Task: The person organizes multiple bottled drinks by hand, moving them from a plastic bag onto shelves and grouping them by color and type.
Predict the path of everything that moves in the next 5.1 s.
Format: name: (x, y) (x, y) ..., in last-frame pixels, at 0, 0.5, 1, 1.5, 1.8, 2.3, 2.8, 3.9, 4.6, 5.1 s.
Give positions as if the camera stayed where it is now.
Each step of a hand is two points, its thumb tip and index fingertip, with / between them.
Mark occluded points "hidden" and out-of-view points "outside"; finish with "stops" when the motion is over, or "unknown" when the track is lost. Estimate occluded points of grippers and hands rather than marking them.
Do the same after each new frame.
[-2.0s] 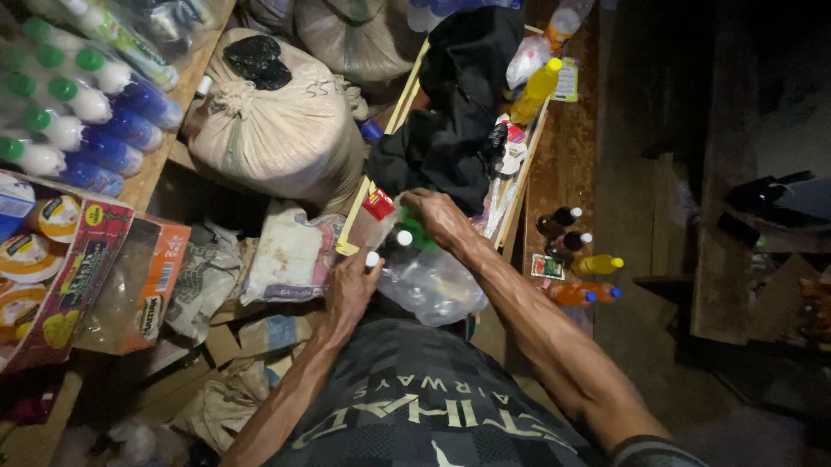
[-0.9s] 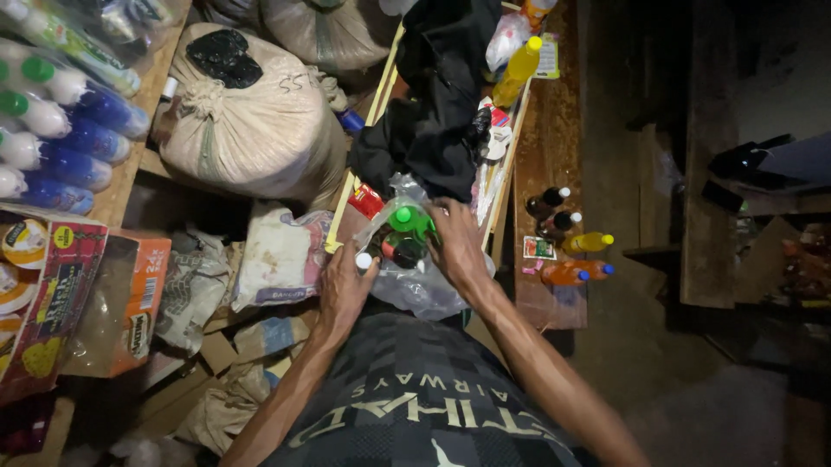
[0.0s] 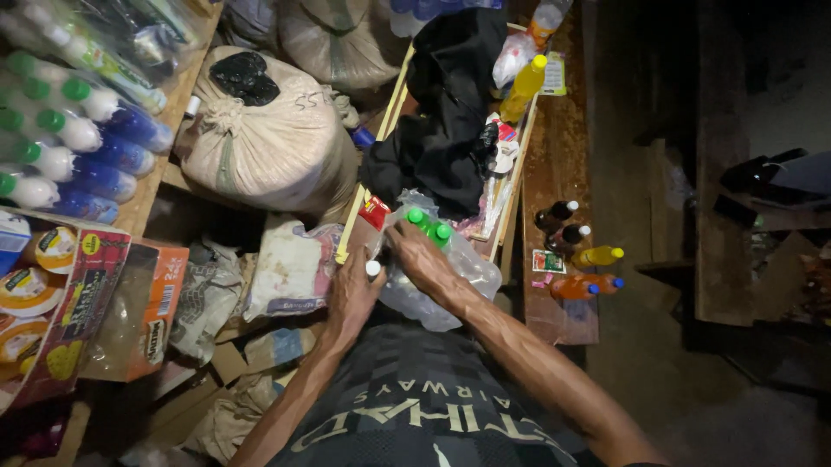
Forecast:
orange soda bottle with blue cap: (573, 288) (573, 288) (573, 288) (573, 288) (573, 288) (573, 288) (573, 288) (533, 301) (499, 343) (493, 333)
dark soda bottle with white cap: (370, 275) (370, 275) (385, 247) (387, 247) (387, 248) (380, 255) (372, 263) stops
left hand: (383, 271)/(365, 248) (388, 268)/(364, 250) (375, 228)/(377, 229) (384, 236)/(382, 235) (387, 252)/(377, 230) (418, 249)/(419, 234) (555, 281)/(556, 269) (572, 335)/(559, 292) (521, 387)/(503, 344) (460, 328)/(454, 320)
right hand: (397, 247)/(389, 232) (395, 250)/(394, 241) (395, 253)/(397, 228) (395, 251)/(396, 230) (397, 252)/(398, 225) (506, 255)/(510, 241) (597, 286)/(601, 282) (597, 288)/(596, 278) (505, 358)/(503, 339) (492, 340)/(494, 322)

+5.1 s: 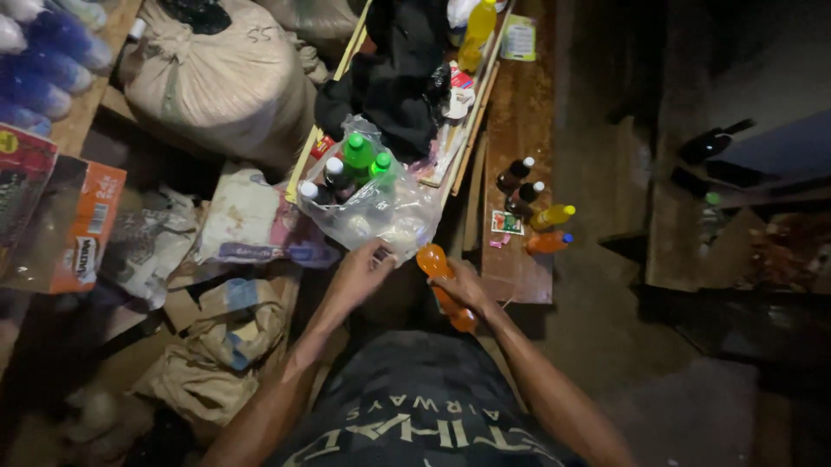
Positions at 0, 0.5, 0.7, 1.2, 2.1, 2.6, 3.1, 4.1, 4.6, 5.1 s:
orange soda bottle with blue cap: (445, 285) (405, 259) (408, 255) (398, 242) (380, 221) (386, 229) (377, 220) (384, 211) stops
left hand: (393, 260)/(389, 254) (425, 282)/(425, 271) (425, 280)/(420, 259) (414, 274)/(404, 251) (350, 174)/(350, 165) (350, 180)/(359, 164) (354, 178)/(355, 159) (365, 187)/(363, 169) (373, 193)/(368, 175) (367, 203)/(367, 172)
right hand: (432, 280)/(438, 265) (404, 259)/(412, 242) (414, 259)/(416, 243) (417, 275)/(409, 237) (384, 258)/(393, 233) (399, 261)/(398, 235) (392, 257)/(396, 228) (403, 253)/(398, 237) (412, 250)/(407, 240) (405, 252)/(400, 240)

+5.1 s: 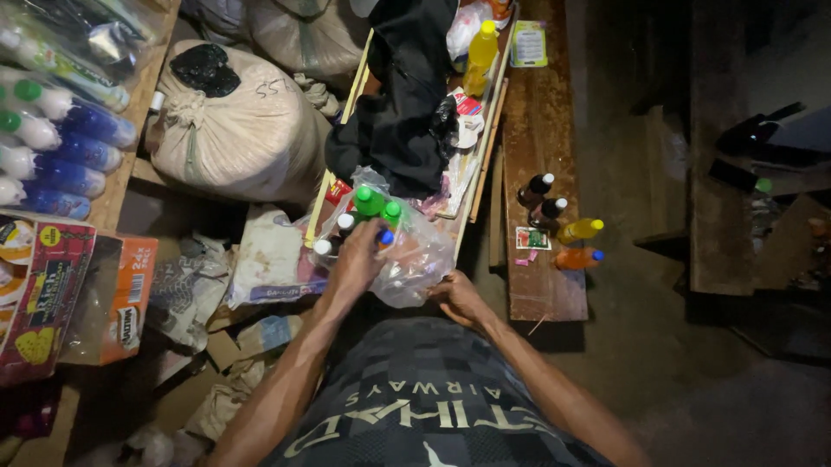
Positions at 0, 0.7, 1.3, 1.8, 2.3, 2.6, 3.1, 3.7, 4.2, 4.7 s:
orange soda bottle with blue cap: (403, 249) (405, 253) (416, 259) (430, 250) (427, 244) stops
orange soda bottle with blue cap: (576, 258) (576, 258) (576, 258) (576, 258) (576, 258) (576, 258) (576, 258) (581, 243) (576, 248) (534, 259)
left hand: (389, 253)/(385, 223) (380, 235)/(377, 233) (387, 242)/(387, 239) (387, 235)/(394, 242) (399, 250)/(399, 246) (396, 251)/(390, 239) (410, 245)/(400, 221) (522, 273)/(516, 255) (524, 273)/(515, 254) (541, 287)/(526, 252)
right hand: (432, 289)/(425, 277) (428, 285)/(425, 270) (424, 273)/(428, 259) (430, 264)/(434, 253) (423, 252)/(424, 240) (421, 256)/(427, 241) (479, 280)/(475, 273) (591, 250)/(597, 238) (571, 241)/(572, 237) (556, 243)/(552, 231)

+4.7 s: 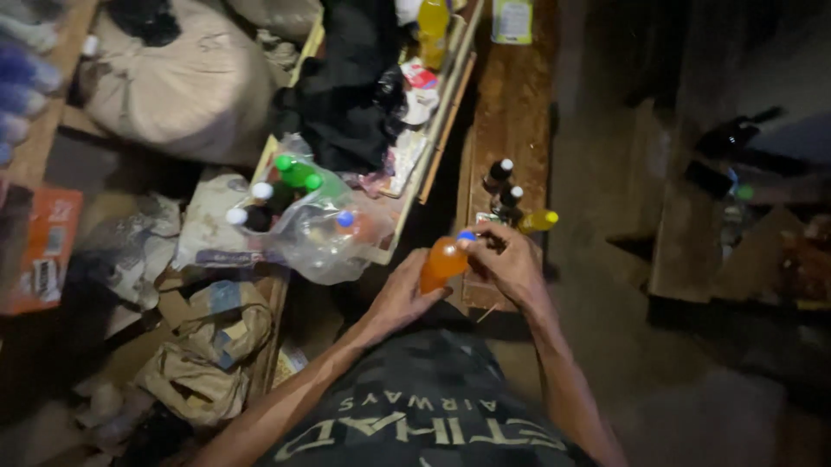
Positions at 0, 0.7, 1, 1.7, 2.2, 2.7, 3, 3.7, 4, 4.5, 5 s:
clear plastic bag: (325, 230) (325, 230) (311, 236) (309, 237) (308, 238) (325, 239) (320, 241) (329, 236) (325, 227) stops
orange soda bottle with blue cap: (444, 262) (415, 275) (379, 270) (335, 247) (332, 251) (326, 241) (307, 243) (322, 246) (319, 233) (323, 230) (324, 237)
left hand: (447, 293)/(438, 254) (341, 280)/(343, 269) (263, 226)/(262, 211) (278, 230)/(290, 207) (274, 227)/(282, 205) (264, 220)/(265, 199) (259, 226)/(256, 207) (283, 238)/(284, 218) (284, 229)/(283, 208) (292, 230)/(283, 208) (285, 240)/(284, 218)
right hand: (463, 249)/(464, 235) (431, 303)/(426, 267) (396, 297)/(398, 272) (341, 286)/(351, 255) (349, 282)/(345, 257) (366, 276)/(368, 262) (363, 279)/(352, 269) (361, 252)/(379, 230) (349, 229)/(362, 208) (357, 257)/(351, 242) (359, 248)/(362, 247)

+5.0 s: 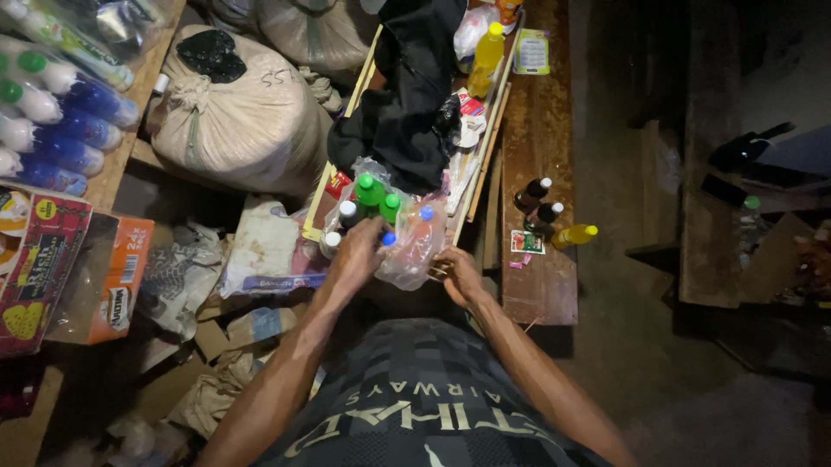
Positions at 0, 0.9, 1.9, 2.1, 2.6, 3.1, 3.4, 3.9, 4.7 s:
yellow soda bottle with yellow cap: (574, 235) (574, 235) (574, 235) (574, 235) (574, 235) (574, 235) (574, 235) (571, 225) (548, 276)
left hand: (387, 250)/(387, 229) (374, 230)/(370, 225) (387, 234)/(396, 237) (383, 232)/(394, 232) (388, 240)/(388, 241) (412, 231)/(407, 210) (505, 251)/(505, 238) (526, 263)/(523, 256) (531, 309)/(519, 271)
right hand: (439, 258)/(441, 257) (434, 258)/(431, 250) (431, 265)/(428, 235) (430, 263)/(429, 239) (433, 262)/(435, 246) (491, 258)/(492, 251) (557, 252)/(561, 247) (575, 226)/(585, 226) (564, 278)/(565, 266)

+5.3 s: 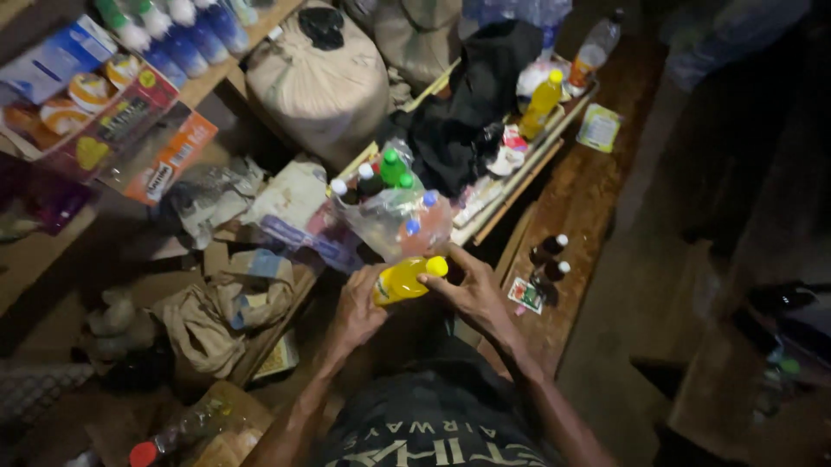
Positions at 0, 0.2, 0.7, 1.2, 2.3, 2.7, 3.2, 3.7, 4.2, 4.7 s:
clear plastic bag: (395, 217) (395, 217) (395, 217) (386, 205) (381, 204) (382, 203) (389, 190) (396, 204) (396, 199) (408, 168)
yellow soda bottle with yellow cap: (408, 279) (398, 221) (384, 147) (364, 115) (377, 184) (374, 189) (379, 192) (383, 195) (383, 195) hidden
left hand: (381, 304)/(387, 267) (376, 248)/(363, 207) (374, 176)/(371, 126) (353, 192)/(358, 191) (367, 194)/(368, 188) (368, 202)/(378, 177) (369, 193)/(380, 182) (377, 206)/(388, 182) (378, 193)/(387, 177) (472, 191)/(483, 180)
right hand: (422, 277)/(427, 255) (420, 224)/(423, 200) (402, 136)/(404, 120) (373, 102)/(390, 100) (376, 196)/(382, 176) (390, 195)/(386, 178) (444, 227)/(451, 219) (405, 266)/(418, 252) (420, 267)/(431, 261) (520, 276)/(521, 273)

